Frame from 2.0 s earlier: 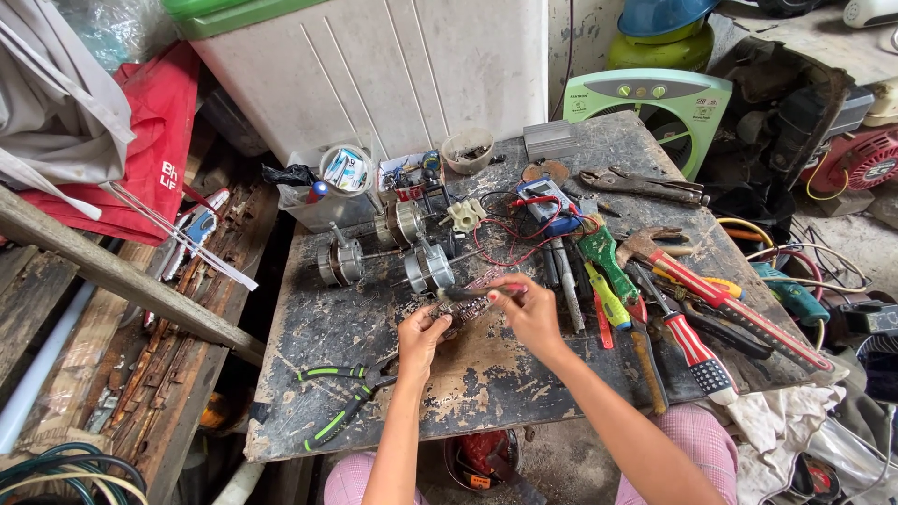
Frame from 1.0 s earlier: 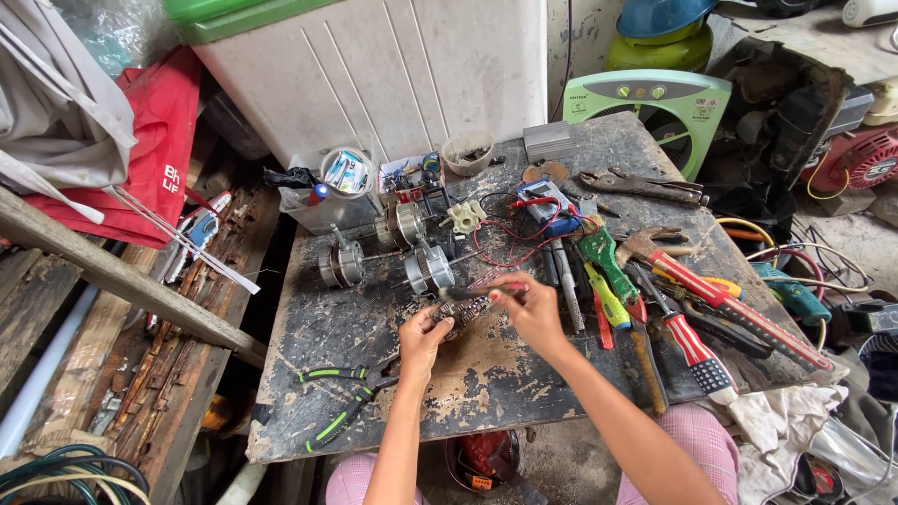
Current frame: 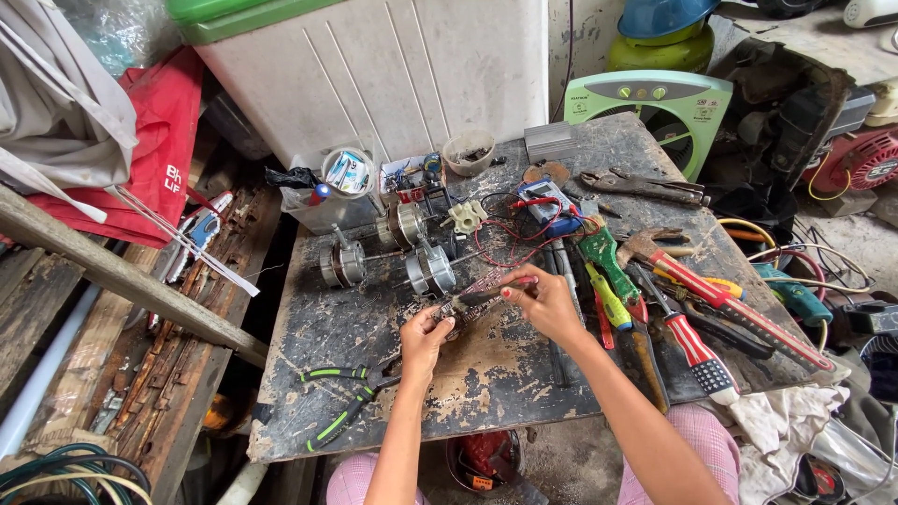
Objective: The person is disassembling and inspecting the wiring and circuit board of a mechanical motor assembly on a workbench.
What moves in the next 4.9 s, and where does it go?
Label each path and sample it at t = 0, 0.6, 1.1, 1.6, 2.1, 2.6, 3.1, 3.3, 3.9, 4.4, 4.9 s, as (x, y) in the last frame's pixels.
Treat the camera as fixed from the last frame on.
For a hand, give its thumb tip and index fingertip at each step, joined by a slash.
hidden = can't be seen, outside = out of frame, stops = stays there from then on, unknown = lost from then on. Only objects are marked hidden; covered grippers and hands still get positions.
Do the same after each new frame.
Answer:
small red-handled brush: (495, 292) (495, 292) (490, 298) (520, 271) (517, 275) (502, 291) (506, 288) (504, 290) (532, 272) stops
right hand: (505, 292)/(504, 282) (501, 294)/(499, 286) (495, 300)/(495, 291) (535, 266)/(535, 262) (524, 273)/(526, 267) (508, 292)/(508, 286) (510, 288)/(509, 283) (506, 290)/(504, 286) (536, 270)/(538, 266) (544, 266)/(546, 262) (547, 266)/(549, 266)

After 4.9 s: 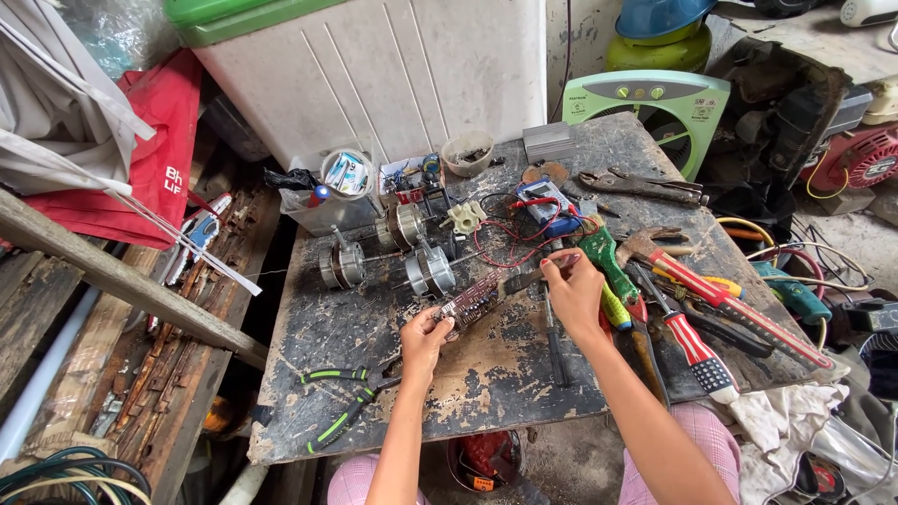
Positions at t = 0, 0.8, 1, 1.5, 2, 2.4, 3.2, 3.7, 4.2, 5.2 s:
small red-handled brush: (537, 272) (537, 276) (529, 282) (524, 283) (517, 286) (522, 285) (505, 298) (511, 291) (541, 272) (527, 281)
right hand: (546, 265)/(548, 265) (546, 267)/(548, 267) (536, 273)/(537, 270) (531, 274)/(531, 272) (522, 278)/(524, 275) (528, 278)/(528, 274) (515, 285)/(515, 282) (521, 282)/(520, 280) (554, 261)/(555, 258) (536, 273)/(536, 271)

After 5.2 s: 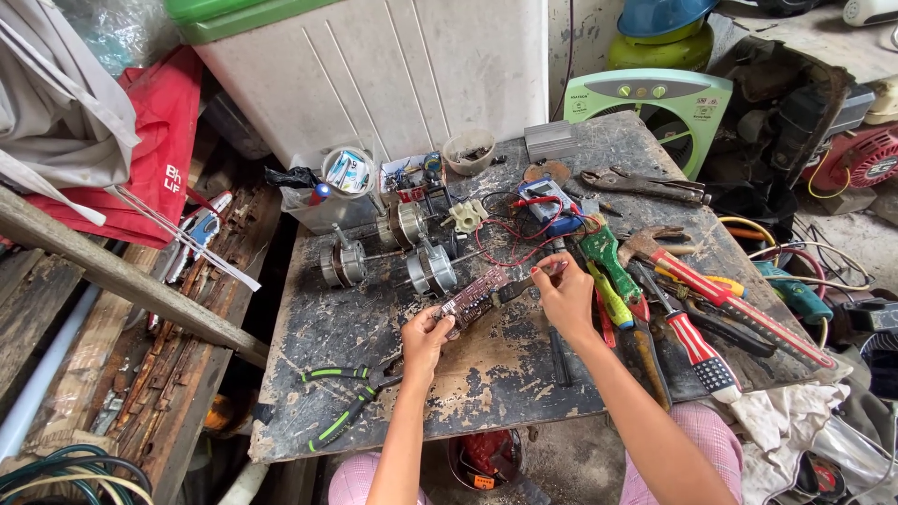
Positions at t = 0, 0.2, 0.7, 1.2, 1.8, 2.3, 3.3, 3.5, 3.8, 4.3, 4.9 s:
small red-handled brush: (529, 281) (538, 272) (509, 290) (522, 285) (520, 285) (522, 276) (512, 287) (510, 289) (519, 276) (508, 282) (505, 281)
right hand: (537, 272)/(538, 270) (551, 264)/(553, 263) (509, 289)/(511, 285) (529, 276)/(530, 276) (524, 277)/(527, 275) (530, 271)/(531, 269) (516, 280)/(519, 277) (512, 284)/(516, 281) (530, 270)/(533, 267) (515, 278)/(519, 274) (513, 279)/(515, 275)

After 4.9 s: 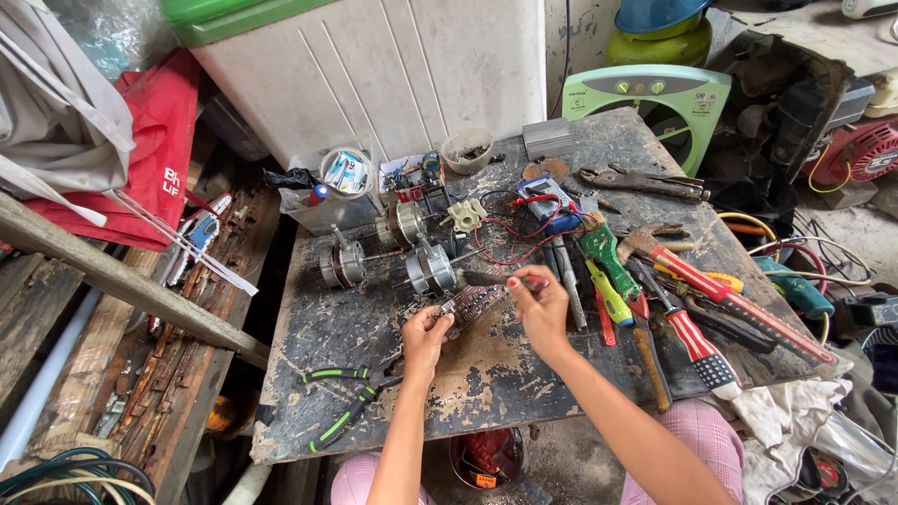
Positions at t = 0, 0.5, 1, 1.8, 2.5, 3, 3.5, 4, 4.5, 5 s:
small red-handled brush: (502, 281) (521, 273) (528, 271) (522, 276) (511, 287) (517, 279) (504, 289) (529, 270) stops
right hand: (511, 278)/(512, 274) (526, 270)/(528, 267) (533, 268)/(535, 265) (524, 272)/(526, 269) (511, 278)/(514, 276) (522, 272)/(524, 270) (508, 281)/(512, 277) (535, 260)/(540, 256) (529, 266)/(531, 262) (534, 264)/(538, 258)

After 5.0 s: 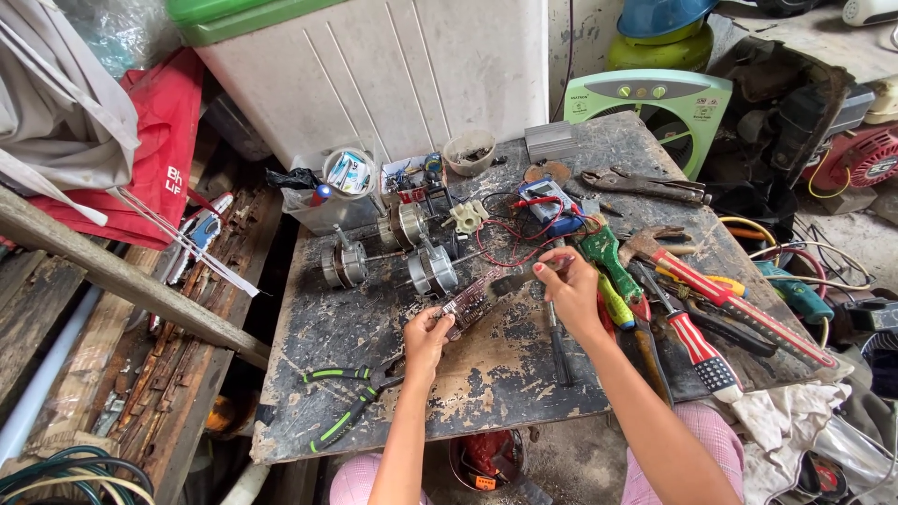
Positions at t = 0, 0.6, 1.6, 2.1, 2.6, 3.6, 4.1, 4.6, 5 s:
small red-handled brush: (529, 275) (504, 283) (530, 273) (531, 274) (542, 262) (534, 276) (529, 279) (511, 290) (527, 280)
right hand: (537, 265)/(540, 259) (510, 281)/(511, 274) (535, 269)/(535, 265) (535, 269)/(537, 265) (549, 259)/(547, 255) (543, 260)/(539, 262) (536, 266)/(533, 268) (519, 275)/(516, 277) (536, 265)/(533, 269)

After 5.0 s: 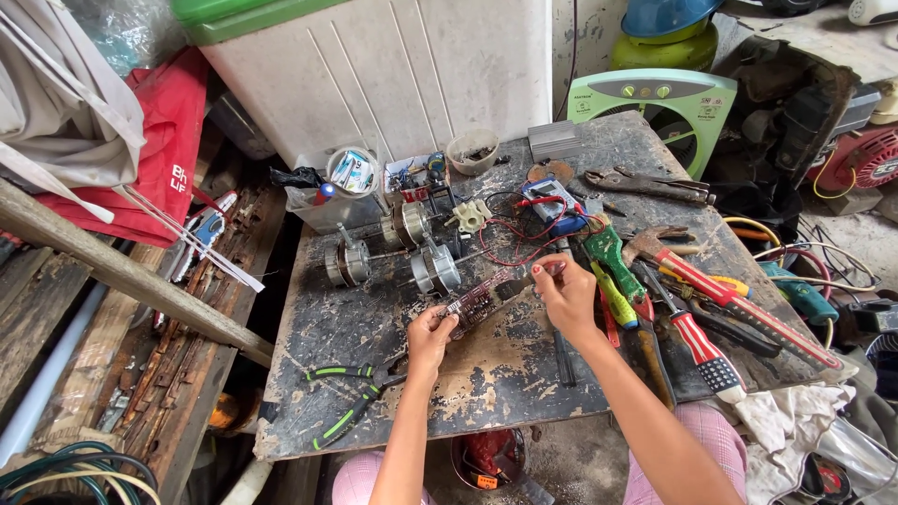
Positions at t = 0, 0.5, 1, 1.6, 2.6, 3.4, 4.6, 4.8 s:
small red-handled brush: (529, 281) (524, 282) (519, 287) (540, 272) (537, 274) (532, 274) (503, 286) (511, 274)
right hand: (538, 266)/(535, 270) (538, 263)/(534, 265) (528, 270)/(525, 272) (552, 256)/(550, 257) (546, 262)/(541, 263) (541, 262)/(537, 263) (508, 285)/(503, 279) (514, 273)/(510, 268)

